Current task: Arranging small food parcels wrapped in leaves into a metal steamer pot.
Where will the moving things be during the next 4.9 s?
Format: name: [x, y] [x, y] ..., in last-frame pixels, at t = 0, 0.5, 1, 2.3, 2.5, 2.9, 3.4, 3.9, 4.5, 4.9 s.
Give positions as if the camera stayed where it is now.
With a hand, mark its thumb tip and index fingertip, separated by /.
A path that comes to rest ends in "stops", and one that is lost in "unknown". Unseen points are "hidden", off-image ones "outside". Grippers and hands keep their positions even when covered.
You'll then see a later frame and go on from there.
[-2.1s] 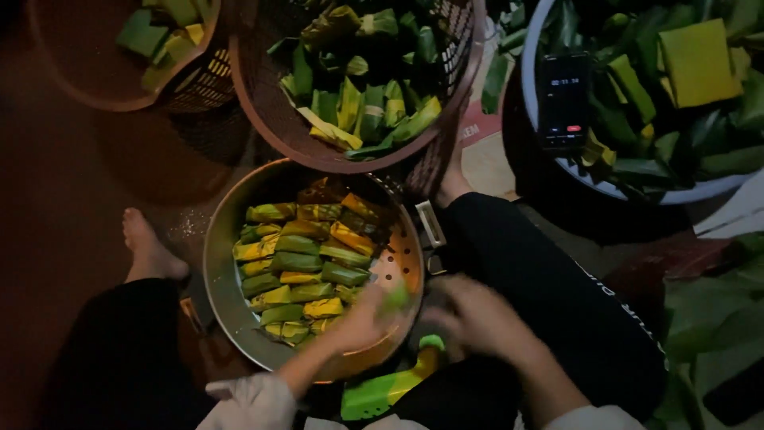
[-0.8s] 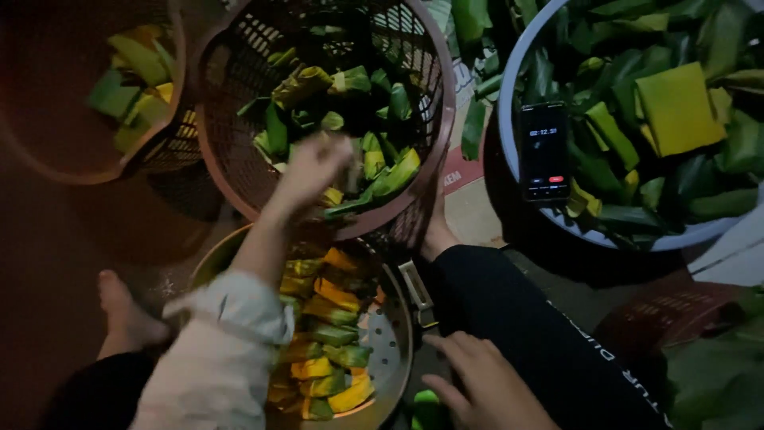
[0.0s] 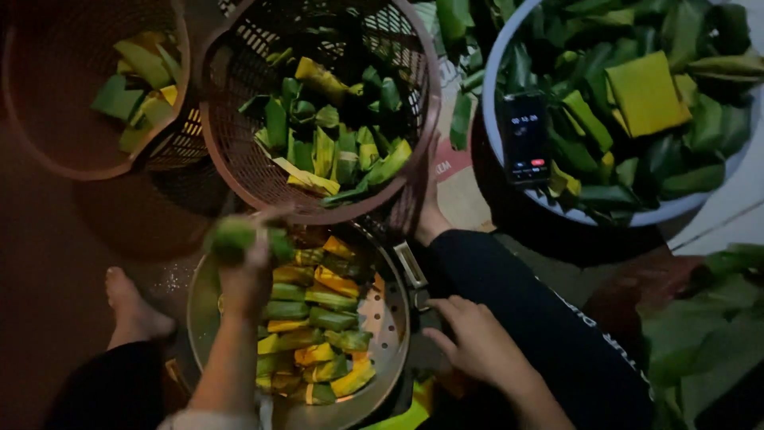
green-yellow leaf parcel: [248, 242] [370, 292] [365, 303] [387, 320] stops
tied green leaf parcel: hidden hidden hidden [328, 130] [316, 123] [275, 222] [357, 292] [357, 290] [362, 295] [362, 304]
left hand: [263, 240]/[258, 233] [381, 302]/[354, 292] [378, 307]/[355, 288] [348, 134]/[309, 123] [328, 131]/[306, 120] [239, 241]/[248, 208] [371, 285]/[347, 289] [362, 296]/[355, 282] [360, 291]/[354, 286] [321, 166]/[318, 164]
right hand: [430, 335]/[430, 308] [418, 360]/[416, 329] [416, 367]/[415, 331] [417, 364]/[418, 331] [415, 364]/[417, 329] [424, 359]/[422, 328] [414, 371]/[414, 332] [415, 368]/[414, 332] [415, 371]/[414, 333] [423, 381]/[422, 343]

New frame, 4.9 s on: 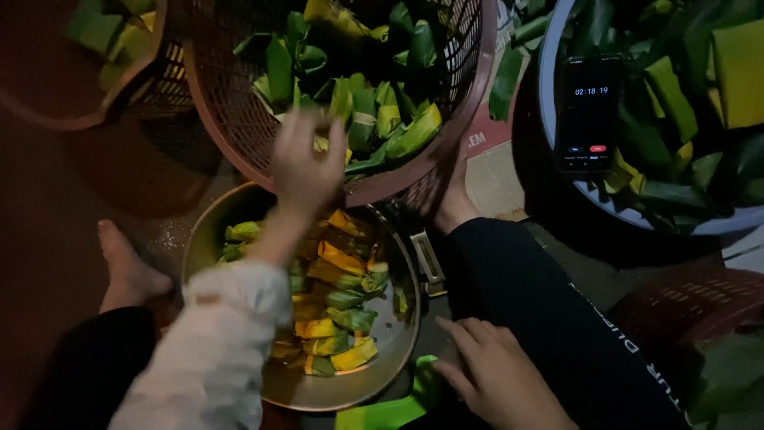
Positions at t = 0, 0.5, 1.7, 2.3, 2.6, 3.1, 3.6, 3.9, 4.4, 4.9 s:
yellow-green leaf parcel: [340, 103] [338, 89] [389, 299] [390, 322] [394, 331] [394, 323] [387, 335] stops
yellow leaf parcel: [334, 18] [334, 18] [334, 18] [334, 18] [334, 18] [334, 18] [355, 79] [351, 67] [333, 268] [382, 306]
left hand: [339, 123]/[336, 120] [345, 105]/[331, 72] [389, 310]/[379, 283] [392, 338]/[389, 304] [388, 339]/[399, 320] [396, 316]/[385, 319] [345, 117]/[329, 84] [361, 100]/[339, 67] [333, 281]/[338, 256] [387, 316]/[376, 292]

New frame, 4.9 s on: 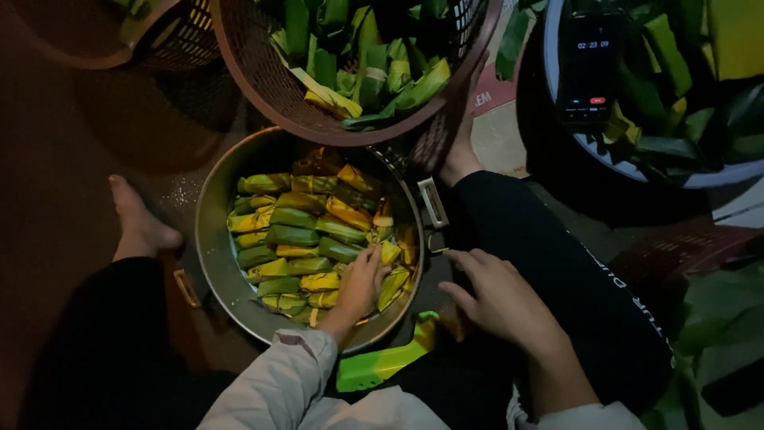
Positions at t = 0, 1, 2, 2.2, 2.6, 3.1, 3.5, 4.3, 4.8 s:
yellow leaf parcel: [387, 254] [377, 270] [377, 270] [377, 270] [377, 270] [377, 270] [382, 258] [385, 270] [385, 270]
green leaf parcel with pale tie: [374, 74] [374, 74] [374, 74] [374, 74] [374, 74] [374, 74] [374, 74] [382, 72] [328, 87]
left hand: [390, 267]/[380, 244] [363, 261]/[347, 251] [371, 240]/[364, 226] [368, 237]/[360, 226] [391, 233]/[380, 238] [335, 240]/[335, 243] [382, 276]/[381, 257] [383, 75]/[384, 33] [323, 102]/[299, 94]

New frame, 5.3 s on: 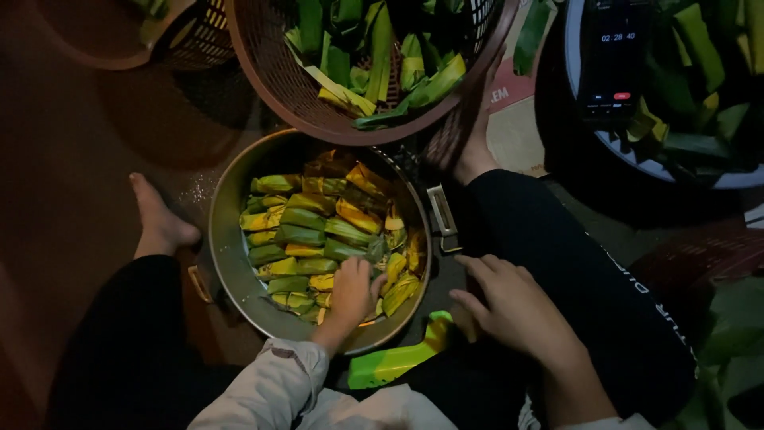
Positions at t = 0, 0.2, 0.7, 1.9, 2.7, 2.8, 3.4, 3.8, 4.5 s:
left hand: [383, 276]/[367, 272] [380, 276]/[370, 254] [378, 253]/[374, 243] [336, 197]/[306, 175] [294, 179]/[275, 185] [292, 179]/[278, 187] [346, 227]/[314, 208] [240, 225]/[221, 226] [239, 261]/[225, 248]
right hand: [456, 297]/[459, 263] [459, 298]/[460, 262] [458, 294]/[459, 259] [469, 298]/[474, 267] [466, 288]/[473, 260] [466, 286]/[474, 259] [438, 296]/[438, 272] [425, 249]/[440, 219] [399, 114]/[408, 110]

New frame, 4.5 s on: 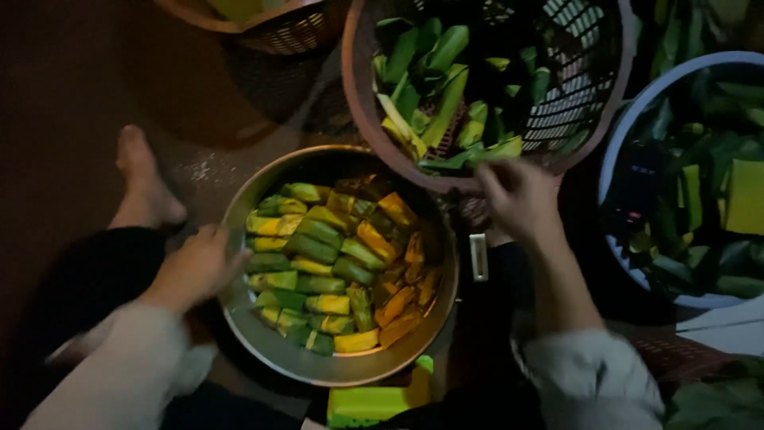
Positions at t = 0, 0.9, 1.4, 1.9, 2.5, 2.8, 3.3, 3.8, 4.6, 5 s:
tied yellowish leaf parcel: hidden hidden hidden [539, 84] [526, 89] [380, 309] [373, 324] stops
green leaf parcel: hidden hidden hidden hidden hidden hidden hidden hidden [501, 175] [394, 290]
left hand: [243, 256]/[223, 236] [259, 304]/[267, 274] [238, 313]/[238, 290] [257, 328]/[255, 301] [249, 304]/[249, 266] [233, 292]/[231, 266] [234, 297]/[233, 273] [253, 329]/[260, 288] [243, 318]/[249, 288] [244, 308]/[242, 274]
right hand: [481, 172]/[485, 170] [368, 329]/[381, 326] [350, 342]/[368, 339] [522, 85]/[556, 84] [538, 105]/[557, 80] [376, 321]/[387, 316] [373, 316]/[369, 292] [507, 73]/[506, 69] [539, 170]/[524, 134] [390, 305]/[396, 276]

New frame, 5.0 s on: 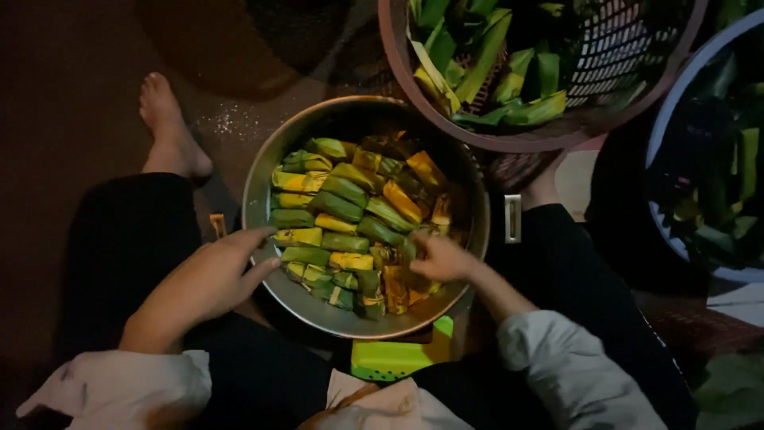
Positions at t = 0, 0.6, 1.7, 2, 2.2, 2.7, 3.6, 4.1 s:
green leaf parcel: [412, 254] [414, 262] [411, 284] stops
yellow-green leaf parcel: hidden hidden hidden [510, 99] [432, 232] [430, 271] [428, 276] [439, 250]
left hand: [273, 262]/[269, 230] [273, 263]/[274, 233] [266, 290]/[274, 245] [269, 281]/[273, 246] [272, 276]/[271, 241] [273, 276]/[273, 241] [267, 277]/[275, 247] [145, 56]/[142, 62]
right hand: [409, 269]/[413, 241] [410, 278]/[412, 243] [557, 23]/outside [530, 77]/[540, 75] [453, 232]/[442, 214] [431, 272]/[432, 235] [417, 258]/[412, 234] [452, 8]/outside

